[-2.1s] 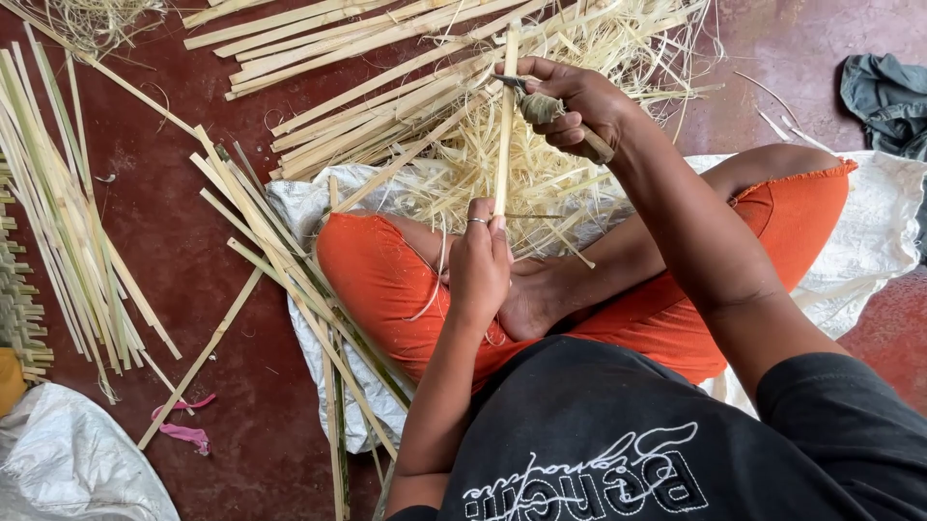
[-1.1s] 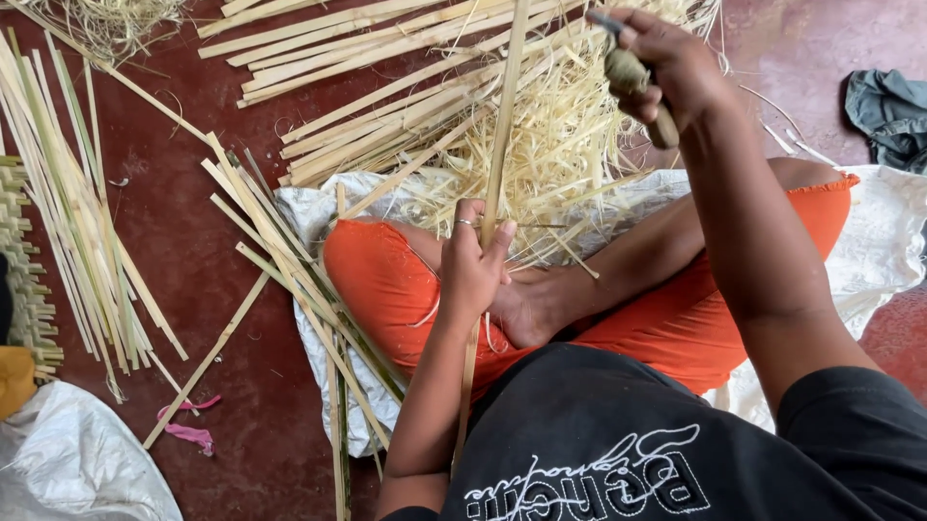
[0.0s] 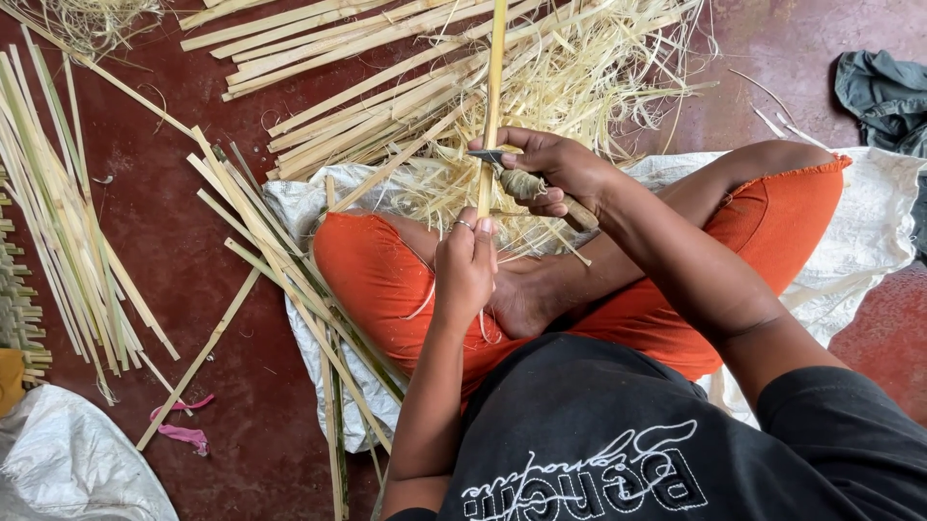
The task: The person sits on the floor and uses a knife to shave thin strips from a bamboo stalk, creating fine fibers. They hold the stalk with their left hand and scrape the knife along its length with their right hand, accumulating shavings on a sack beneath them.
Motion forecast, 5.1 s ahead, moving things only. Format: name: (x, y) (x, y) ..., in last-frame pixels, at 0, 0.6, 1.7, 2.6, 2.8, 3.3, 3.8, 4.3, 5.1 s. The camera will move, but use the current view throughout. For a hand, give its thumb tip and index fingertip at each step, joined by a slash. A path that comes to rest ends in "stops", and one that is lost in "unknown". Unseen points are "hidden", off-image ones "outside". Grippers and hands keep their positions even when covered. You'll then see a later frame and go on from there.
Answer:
knife with wrapped handle: (530, 188) (539, 153) (577, 98) (573, 69) (647, 31) (573, 123) (560, 222) (521, 233) (511, 243)
long pale bamboo strip: (487, 174) (500, 171) (523, 165) (520, 165) (549, 162) (401, 229) (451, 170) (481, 207) (477, 233)
left hand: (478, 217)/(493, 231) (491, 238)/(501, 254) (505, 257)/(515, 275) (505, 258)/(516, 276) (499, 278)/(509, 289) (455, 228)/(448, 221) (474, 209)/(482, 205) (478, 244)/(491, 255) (476, 229)/(488, 244)
right hand: (505, 157)/(490, 153) (518, 125)/(489, 118) (560, 65)/(527, 53) (567, 38)/(541, 24) (571, 14)/(555, 19) (553, 186)/(538, 147) (551, 200)/(538, 173) (504, 209)/(487, 204) (496, 216)/(481, 200)

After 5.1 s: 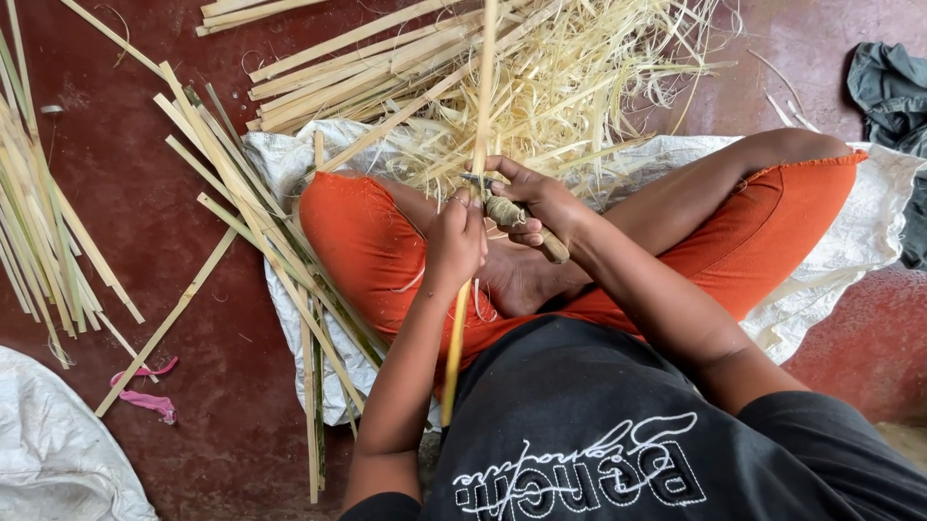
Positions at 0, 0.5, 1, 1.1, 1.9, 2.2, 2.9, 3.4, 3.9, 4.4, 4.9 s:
knife with wrapped handle: (511, 216) (562, 130) (548, 167) (545, 189) (535, 186) (516, 230) (524, 197) (512, 208) (514, 224) (507, 223) (506, 216)
long pale bamboo strip: (475, 203) (487, 215) (503, 202) (497, 201) (494, 192) (474, 186) (480, 194) (472, 191) (477, 200) (475, 201) (481, 192)
left hand: (474, 199)/(485, 215) (489, 235)/(501, 238) (500, 252)/(507, 256) (489, 240)/(503, 258) (492, 248)/(497, 262) (469, 215)/(485, 222) (478, 227)/(487, 238) (465, 199)/(471, 205) (474, 208)/(483, 194) (472, 213)/(475, 200) (482, 221)/(478, 208)
right hand: (499, 186)/(483, 167) (551, 94)/(528, 80) (541, 132)/(529, 122) (533, 148)/(513, 143) (520, 153)/(505, 149) (492, 192)/(475, 191) (510, 162)/(488, 160) (499, 173)/(482, 162) (494, 185)/(473, 181) (492, 189)/(476, 196) (486, 175)/(484, 200)

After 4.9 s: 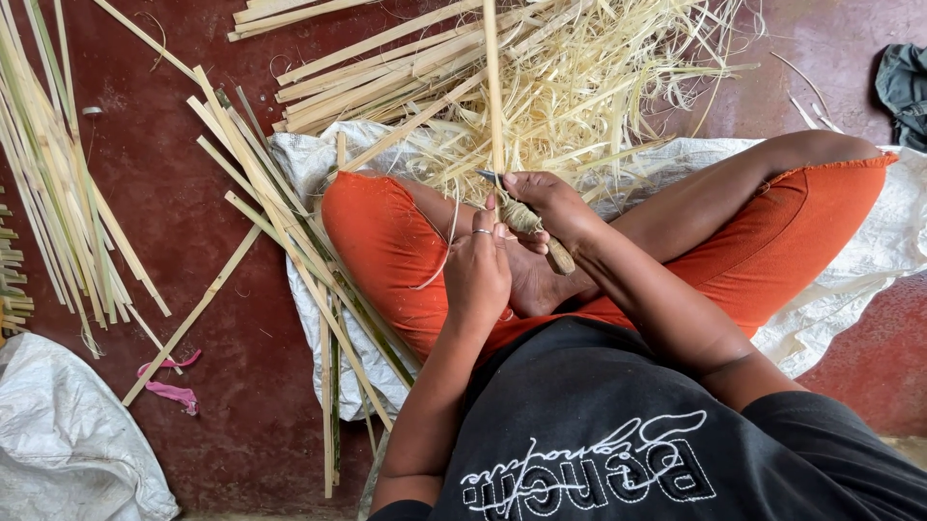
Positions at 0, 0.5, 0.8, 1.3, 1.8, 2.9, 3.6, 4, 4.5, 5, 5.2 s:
knife with wrapped handle: (524, 220) (546, 194) (539, 210) (537, 182) (557, 141) (550, 181) (563, 136) (690, 10) (582, 139) (536, 195) (531, 203)
long pale bamboo strip: (500, 195) (505, 206) (496, 209) (491, 199) (490, 199) (506, 204) (515, 202) (547, 171) (473, 179) (481, 191) (480, 196)
left hand: (500, 225)/(497, 212) (495, 246)/(499, 242) (494, 222)/(492, 212) (487, 227)/(484, 221) (484, 240)/(482, 235) (501, 232)/(509, 230) (506, 251)/(511, 253) (512, 270)/(515, 270) (472, 198)/(498, 207) (478, 195)/(496, 206) (477, 189)/(492, 209)
right hand: (506, 179)/(503, 203) (532, 158)/(518, 159) (523, 173)/(504, 167) (525, 139)/(500, 132) (546, 101)/(513, 83) (536, 143)/(515, 131) (557, 99)/(522, 96) outside/(630, 2) (562, 101)/(534, 77) (512, 161)/(497, 154) (506, 165)/(489, 155)

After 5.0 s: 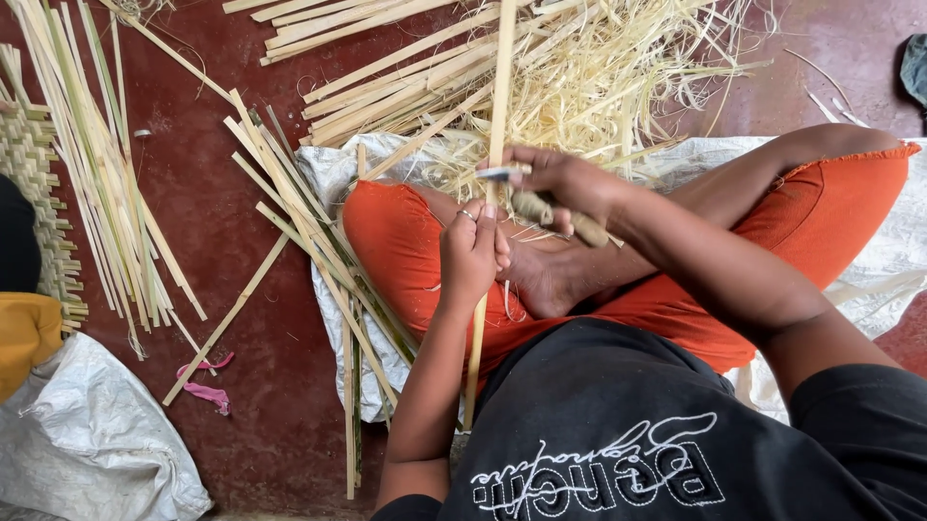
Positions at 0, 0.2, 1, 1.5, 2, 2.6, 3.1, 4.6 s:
knife with wrapped handle: (540, 208) (536, 216) (513, 225) (525, 225) (527, 215) (530, 205) (565, 157) (552, 210)
long pale bamboo strip: (490, 205) (488, 210) (479, 204) (485, 203) (489, 199) (502, 195) (524, 199) (505, 201)
left hand: (487, 210)/(505, 220) (485, 204)/(501, 223) (478, 219)/(486, 221) (482, 205)/(495, 204) (489, 206)/(500, 214) (501, 210)/(509, 217) (524, 223)/(524, 234) (506, 195)/(517, 200)
right hand: (516, 177)/(501, 171) (510, 180)/(494, 172) (489, 186)/(478, 189) (494, 186)/(481, 184) (505, 174)/(484, 178) (508, 160)/(503, 187) (547, 113)/(541, 136) (532, 173)/(517, 156)

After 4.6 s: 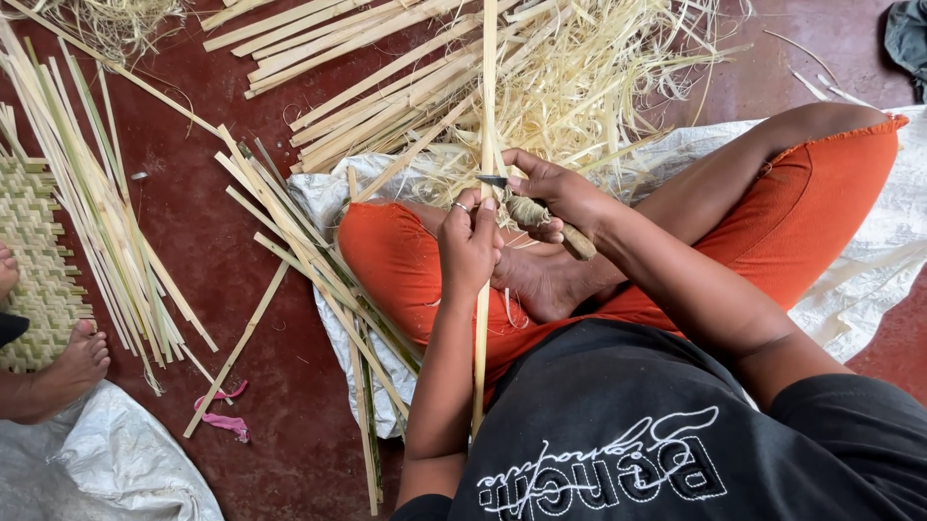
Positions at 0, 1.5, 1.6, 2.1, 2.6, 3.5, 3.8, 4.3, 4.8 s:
knife with wrapped handle: (533, 214) (646, 20) (603, 63) (533, 238) (541, 228) (560, 171) (571, 144) (605, 85) (588, 88)
long pale bamboo strip: (487, 210) (504, 203) (485, 201) (494, 203) (489, 213) (509, 213) (513, 216) (530, 218) (508, 241)
left hand: (487, 204)/(499, 207) (500, 261)/(506, 251) (489, 251)/(489, 237) (490, 231)/(495, 216) (489, 248)/(492, 228) (499, 269)/(500, 244) (508, 277)/(509, 257) (513, 293)/(515, 275) (501, 302)/(500, 291)
right hand: (509, 181)/(492, 165) outside/(620, 11) (596, 31)/(579, 30) (513, 213)/(489, 198) (522, 200)/(502, 184) (545, 139)/(525, 125) (558, 115)/(541, 99) (593, 45)/(575, 45) (570, 51)/(549, 21)

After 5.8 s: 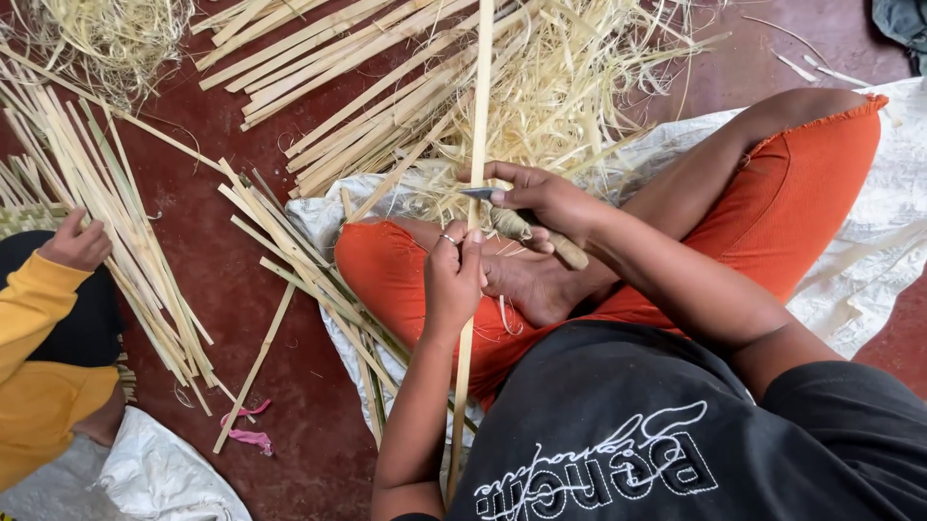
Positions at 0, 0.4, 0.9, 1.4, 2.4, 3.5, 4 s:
knife with wrapped handle: (521, 226) (523, 217) (538, 164) (626, 23) (539, 172) (567, 57) outside
long pale bamboo strip: (472, 239) (482, 237) (495, 238) (503, 243) (494, 225) (509, 216) (479, 228)
left hand: (472, 234)/(485, 245) (481, 235)/(494, 247) (493, 246)/(504, 263) (497, 265)/(504, 276) (496, 230)/(507, 236) (504, 278)/(510, 275) (474, 280)/(489, 280)
right hand: (499, 195)/(472, 175) (496, 186)/(480, 179) (513, 139)/(504, 137) outside (509, 145)/(491, 130) (540, 14)/(522, 14) outside

